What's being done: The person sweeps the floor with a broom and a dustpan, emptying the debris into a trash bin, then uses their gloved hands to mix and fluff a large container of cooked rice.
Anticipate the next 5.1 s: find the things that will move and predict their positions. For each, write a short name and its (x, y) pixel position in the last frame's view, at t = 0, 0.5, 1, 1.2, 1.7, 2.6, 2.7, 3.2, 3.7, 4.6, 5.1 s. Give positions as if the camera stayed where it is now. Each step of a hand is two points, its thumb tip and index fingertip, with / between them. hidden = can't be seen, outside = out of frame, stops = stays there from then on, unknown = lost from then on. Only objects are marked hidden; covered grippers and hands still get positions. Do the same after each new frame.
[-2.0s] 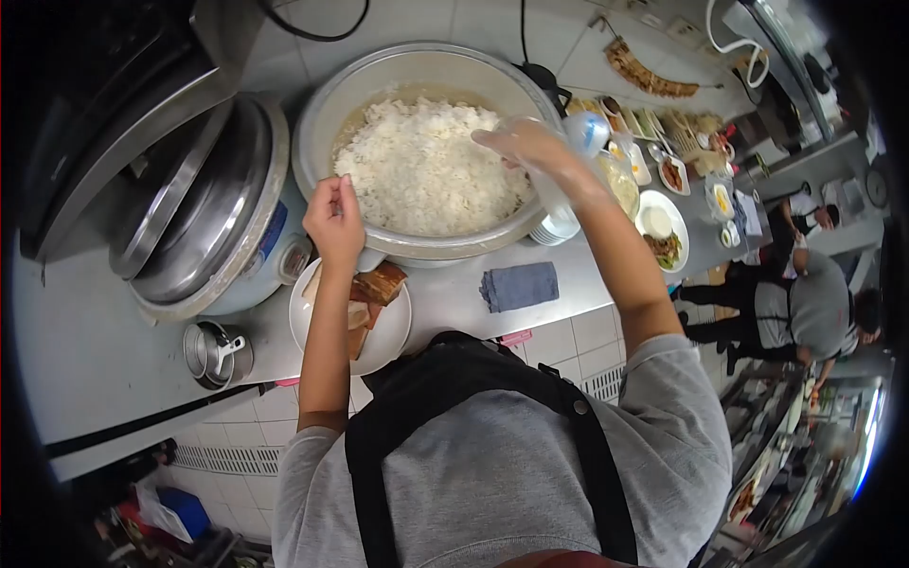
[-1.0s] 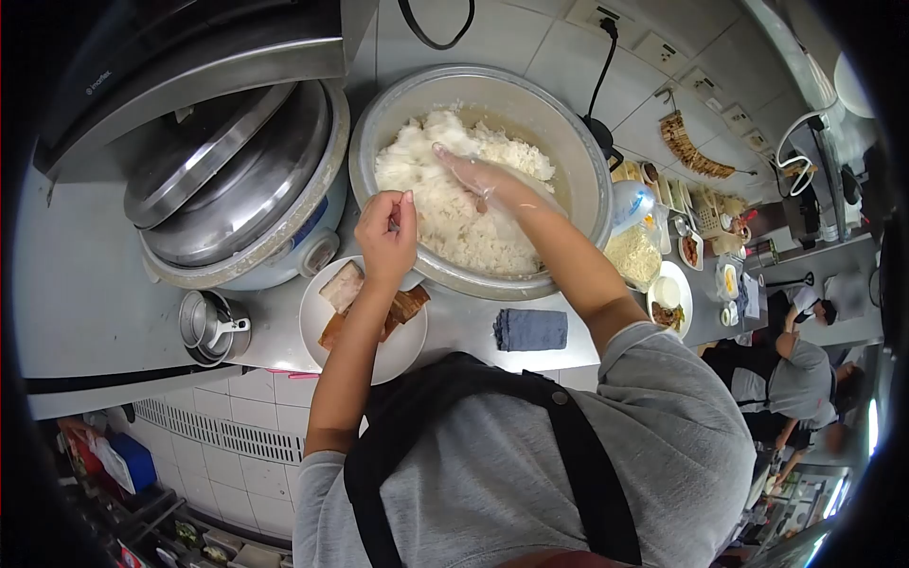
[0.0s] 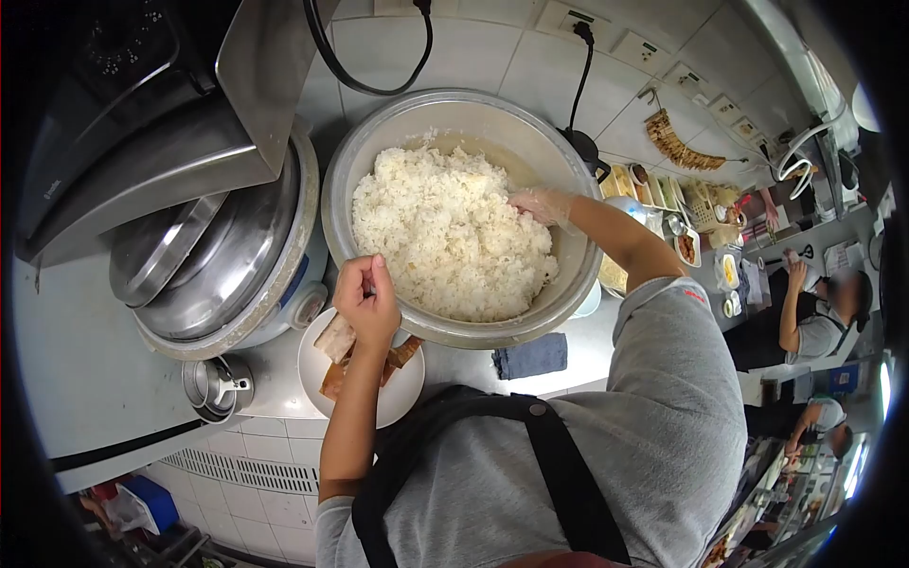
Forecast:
right hand: (506, 209)/(504, 210) (477, 253)/(468, 258) (446, 220)/(453, 211) (456, 213)/(456, 207) (460, 197)/(466, 172) (490, 174)/(492, 184) (491, 179)/(492, 188) (484, 242)/(488, 238) (504, 217)/(499, 212) (514, 266)/(510, 258) (471, 171)/(467, 195)

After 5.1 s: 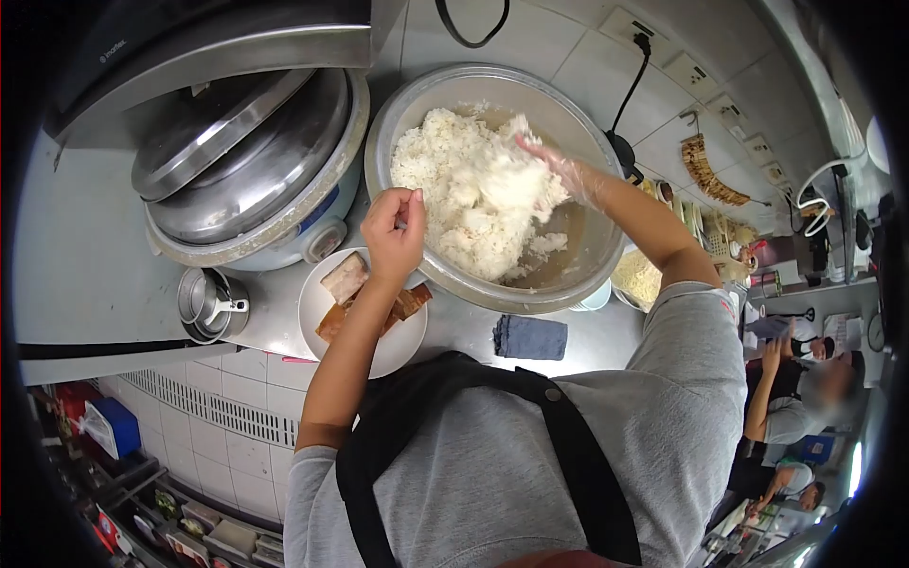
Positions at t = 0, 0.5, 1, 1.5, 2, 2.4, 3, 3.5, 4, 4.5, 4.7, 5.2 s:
right hand: (516, 142)/(504, 166) (449, 154)/(459, 106) (465, 134)/(486, 119) (478, 107)/(504, 108) (476, 174)/(491, 151) (484, 195)/(465, 173) (503, 130)/(502, 132) (524, 174)/(528, 183) (500, 214)/(506, 224) (469, 217)/(471, 241) (479, 188)/(477, 219) (535, 186)/(535, 176)

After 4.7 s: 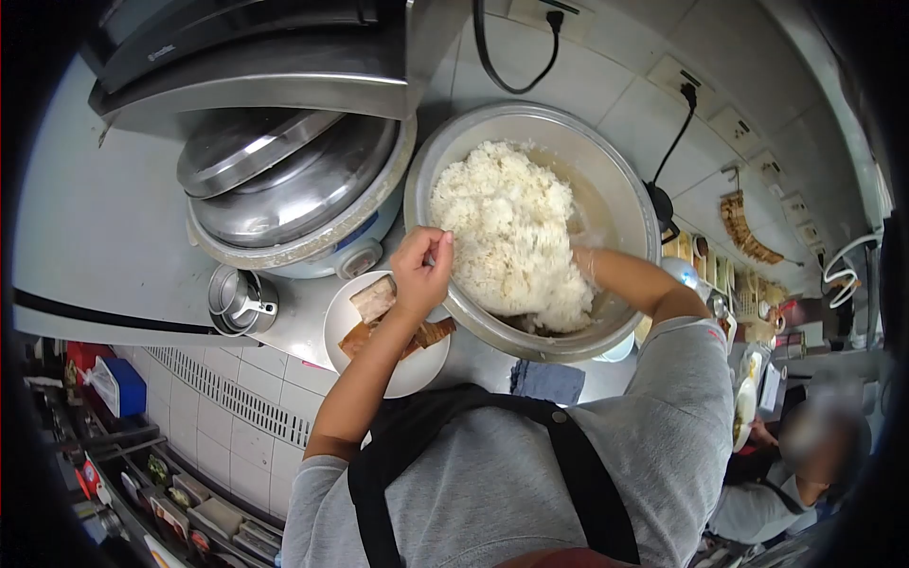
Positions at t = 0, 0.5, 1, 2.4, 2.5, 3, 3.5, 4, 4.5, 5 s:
cooked white rice: (508, 233) (519, 239) (513, 226) (514, 235) (514, 238) (523, 242) (519, 240) (511, 243) (515, 220) (522, 217)
right hand: (515, 228)/(511, 258) (568, 236)/(570, 225) (529, 322)/(512, 315) (531, 153)/(548, 144) (535, 139)/(558, 138) (543, 175)/(553, 154) (518, 236)/(517, 207) (522, 295)/(511, 244) (463, 258)/(457, 232) (478, 304)/(471, 274)

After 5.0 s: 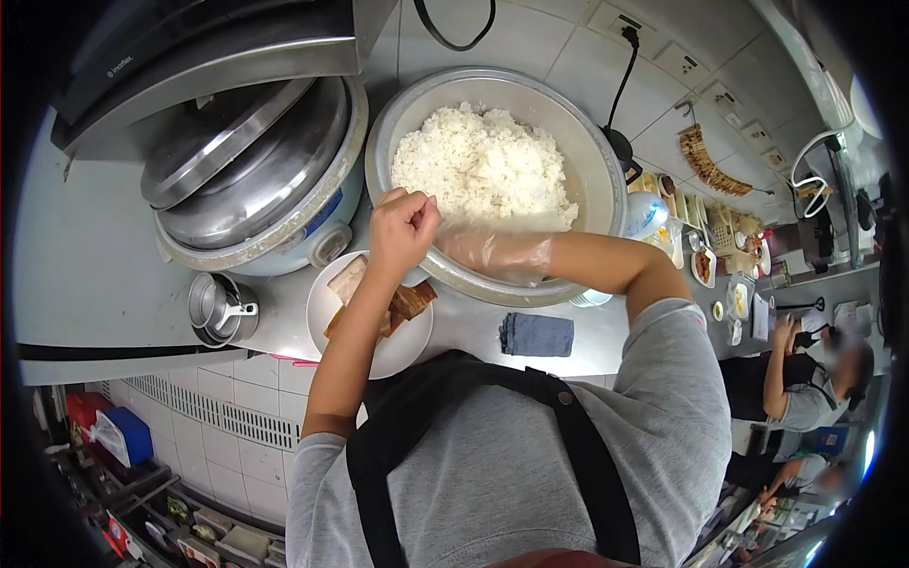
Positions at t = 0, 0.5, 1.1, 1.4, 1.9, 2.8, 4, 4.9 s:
cooked white rice: (483, 173) (482, 172) (482, 173) (482, 173) (483, 174) (484, 173) (484, 180) (481, 192)
right hand: (454, 264)/(442, 238) (435, 224)/(423, 193) (444, 227)/(445, 209) (442, 232)/(446, 223) (468, 245)/(458, 227) (442, 240)/(436, 236) (487, 253)/(489, 250) (473, 181)/(490, 182)

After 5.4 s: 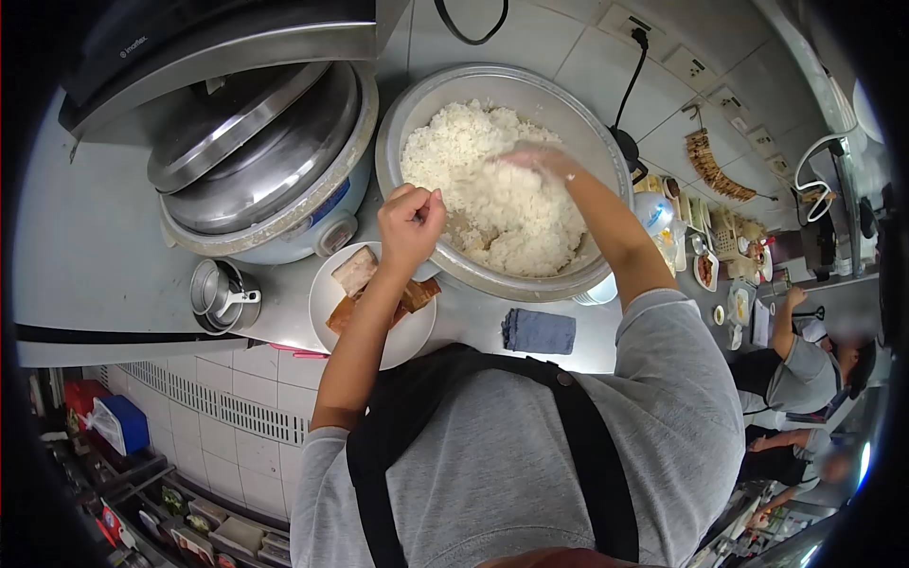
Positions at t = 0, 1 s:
right hand: (486, 164)/(495, 166) (475, 208)/(490, 178)

